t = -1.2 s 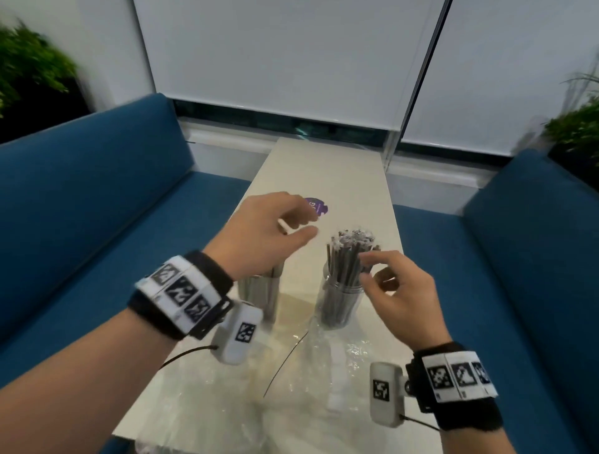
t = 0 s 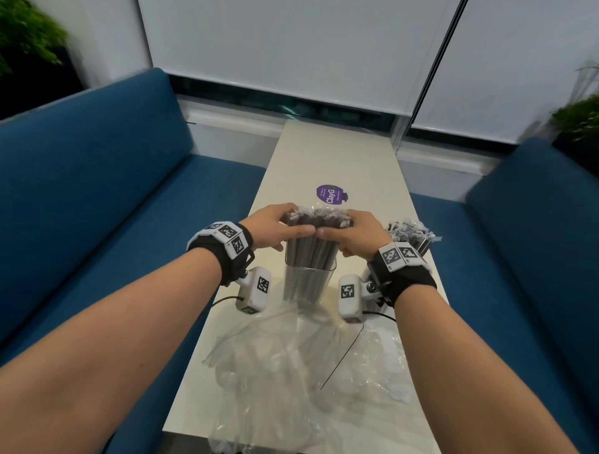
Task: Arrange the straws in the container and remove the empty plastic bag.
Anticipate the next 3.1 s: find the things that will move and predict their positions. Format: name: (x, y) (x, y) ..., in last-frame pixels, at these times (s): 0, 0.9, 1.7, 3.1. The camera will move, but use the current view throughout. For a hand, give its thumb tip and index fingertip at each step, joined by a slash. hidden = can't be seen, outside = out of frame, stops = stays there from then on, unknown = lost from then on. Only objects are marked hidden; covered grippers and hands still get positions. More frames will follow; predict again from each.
clear plastic bag: (295, 370) (295, 370) (321, 330) hidden
left hand: (313, 228)/(307, 216) (300, 263)/(280, 202) (339, 388)/(329, 342) unknown
right hand: (319, 233)/(326, 227) (353, 291)/(358, 254) (345, 405)/(318, 364) unknown

